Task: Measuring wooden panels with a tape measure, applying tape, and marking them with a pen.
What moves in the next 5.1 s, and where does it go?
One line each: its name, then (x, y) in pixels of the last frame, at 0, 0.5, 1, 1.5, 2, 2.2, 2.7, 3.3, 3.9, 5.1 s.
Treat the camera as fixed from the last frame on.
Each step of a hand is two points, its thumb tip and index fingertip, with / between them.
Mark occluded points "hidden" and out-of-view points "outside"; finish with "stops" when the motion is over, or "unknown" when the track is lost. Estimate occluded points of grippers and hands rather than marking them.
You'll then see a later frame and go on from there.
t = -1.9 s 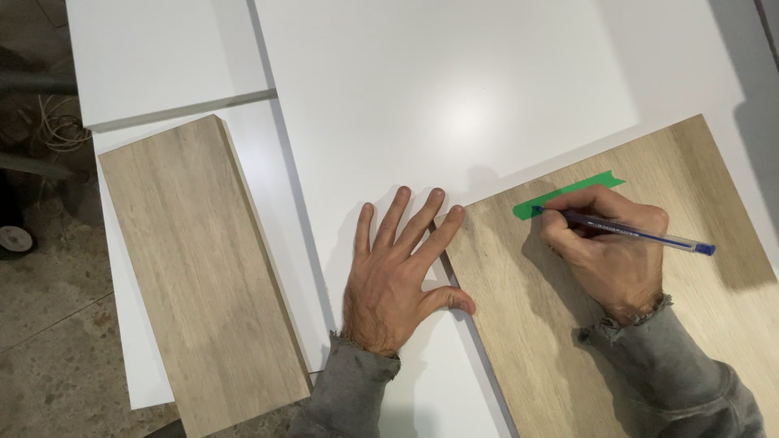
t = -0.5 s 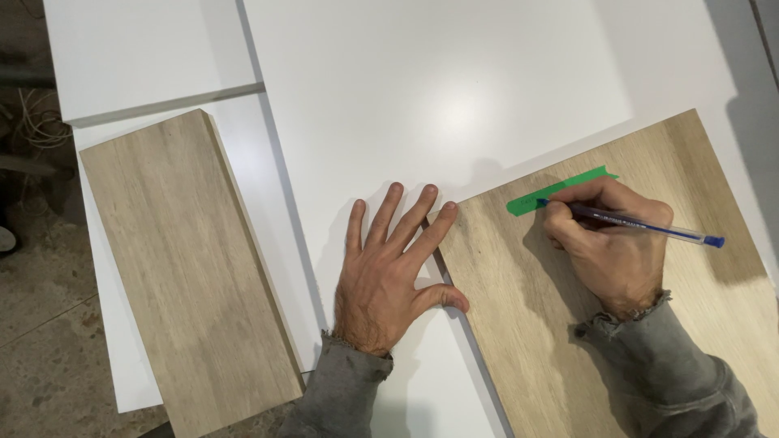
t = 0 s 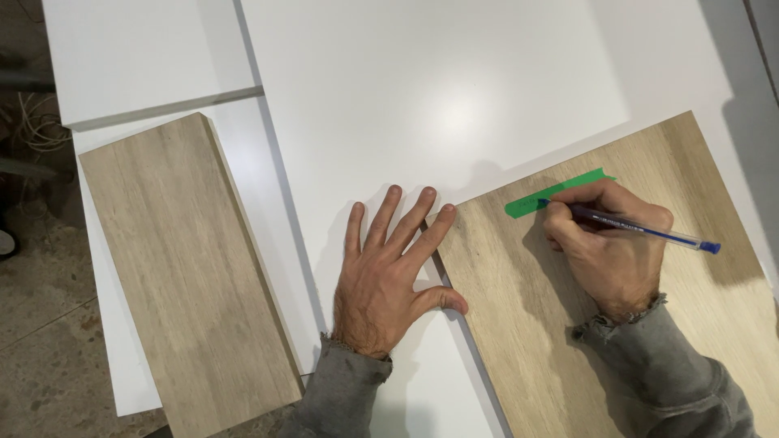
blue ballpoint pen: (628, 225) (635, 226) (661, 222) (653, 219) (657, 217) (656, 219) (661, 217) (662, 214) (734, 222) (672, 261)
left hand: (471, 316)/(449, 210) (470, 316)/(450, 209) (470, 316)/(450, 212) (473, 316)/(452, 210) (471, 315)/(452, 209) (473, 316)/(452, 210) (473, 317)/(453, 209) (473, 316)/(452, 210) (460, 286)/(438, 203) (349, 146)/(351, 115)
right hand: (555, 202)/(556, 200) (560, 200)/(560, 198) (579, 193)/(580, 191) (573, 195)/(576, 190) (575, 195)/(575, 191) (576, 195)/(577, 191) (580, 192)/(581, 193) (582, 191)/(584, 192) (641, 197)/(641, 200) (636, 246)/(633, 250)

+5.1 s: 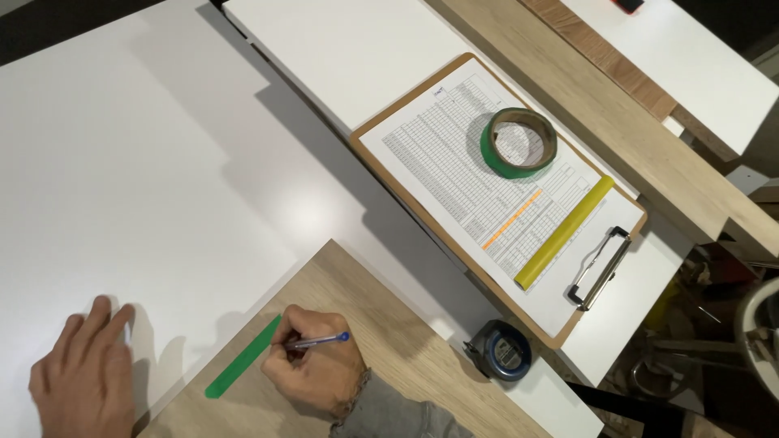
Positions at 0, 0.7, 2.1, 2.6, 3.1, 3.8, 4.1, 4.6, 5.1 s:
blue ballpoint pen: (313, 342) (314, 331) (313, 330) (313, 329) (321, 314) (302, 336) (303, 337) (310, 335) (310, 334)
left hand: (119, 348)/(116, 319) (131, 374)/(150, 338) (126, 361)/(149, 335) (128, 357)/(149, 334) (143, 355)/(161, 325) (176, 333)/(171, 311) (182, 332)/(176, 312) stops
right hand: (277, 352)/(284, 351) (275, 347)/(283, 345) (276, 346)/(283, 343) (277, 347)/(283, 343) (275, 337)/(281, 331) (259, 343)/(258, 335) (260, 343)/(260, 336) (265, 341)/(267, 334) (266, 341)/(268, 332)

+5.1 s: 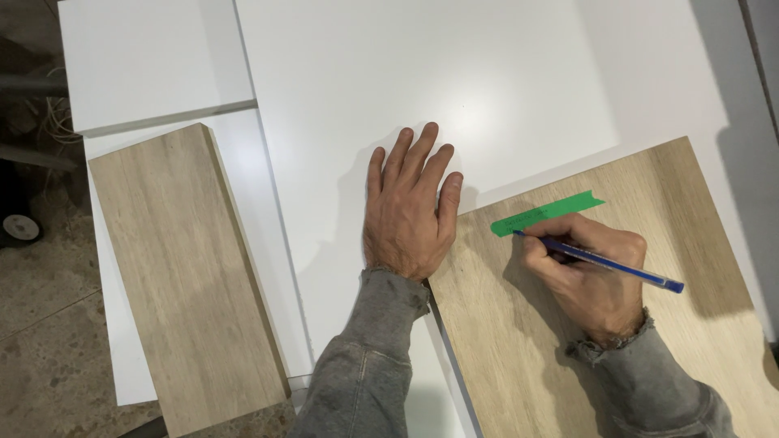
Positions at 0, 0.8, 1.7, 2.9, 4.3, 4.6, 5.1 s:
blue ballpoint pen: (599, 259) (608, 259) (613, 258) (615, 259) (621, 255) (619, 253) (624, 250)
right hand: (531, 236)/(536, 229) (540, 233)/(545, 227) (546, 231)/(549, 224) (548, 229)/(554, 226) (553, 228)/(559, 221) (552, 225)/(557, 221) (559, 228)/(561, 222)

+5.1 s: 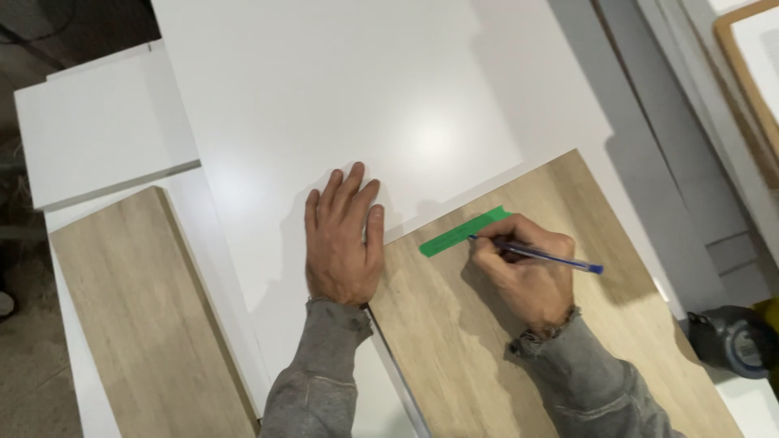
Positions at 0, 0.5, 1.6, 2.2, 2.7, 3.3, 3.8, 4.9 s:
blue ballpoint pen: (536, 253) (512, 274) (602, 300) (566, 267) (535, 251) (536, 257) (564, 251) (617, 307)
wide oak panel with green tape strip: (548, 341) (548, 341) (548, 341) (548, 341) (548, 341) (548, 341) (548, 341) outside
left hand: (377, 208)/(374, 184) (341, 216)/(338, 198) (298, 212)/(300, 195) (367, 216)/(367, 188) (370, 211)/(364, 184) (374, 216)/(370, 188) (374, 217)/(370, 188) outside
right hand: (480, 240)/(482, 235) (480, 272)/(481, 264) (571, 255)/(592, 239) (509, 253)/(509, 244) (475, 239)/(476, 228) (477, 243)/(478, 233) (506, 237)/(502, 228) (617, 354)/(610, 338)

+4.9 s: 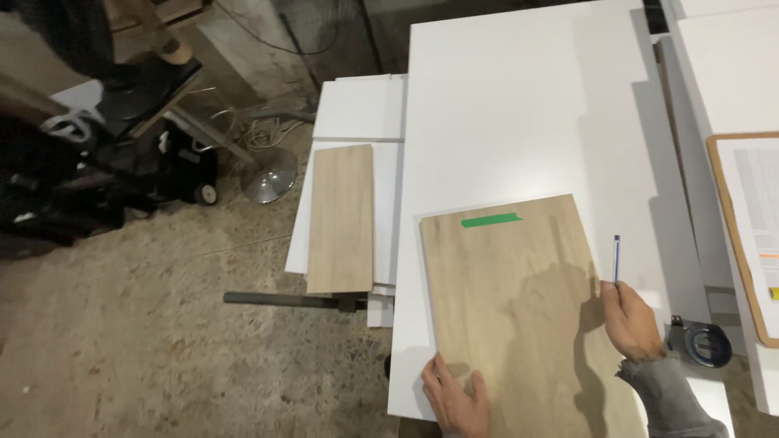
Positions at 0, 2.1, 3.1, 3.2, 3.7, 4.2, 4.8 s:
blue ballpoint pen: (616, 268) hidden outside outside outside outside outside
wide oak panel with green tape strip: (526, 335) outside outside outside outside hidden hidden
left hand: (476, 376)/(440, 355) outside outside outside outside outside outside

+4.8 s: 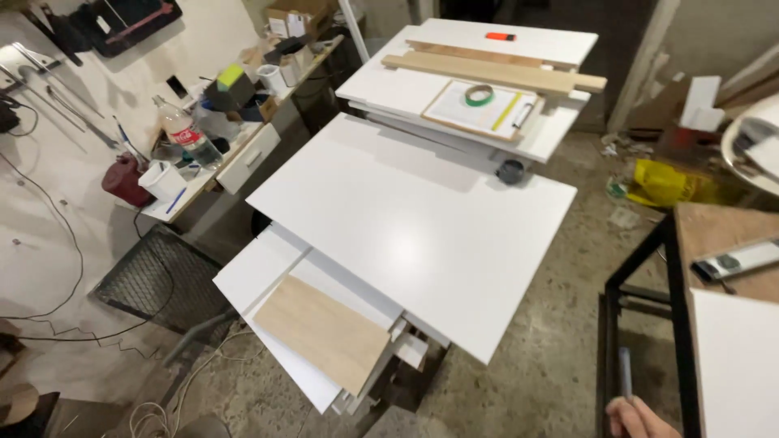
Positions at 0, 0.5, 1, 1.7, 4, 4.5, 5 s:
blue ballpoint pen: (626, 375) (440, 259) (440, 246) (335, 307) (342, 306) stops
dark blue tape measure: (511, 172) (511, 172) (511, 172) (492, 186) (418, 196) (381, 228) (376, 234)
left hand: (460, 420)/(462, 418) (446, 261)/(455, 257) (440, 240)/(452, 240) (347, 300)/(338, 307) unknown
right hand: (593, 379)/(586, 388) (458, 255)/(454, 257) (486, 186)/(480, 169) (494, 204)/(495, 182) (407, 198)/(409, 210) (379, 224)/(382, 235) (379, 230)/(381, 238)

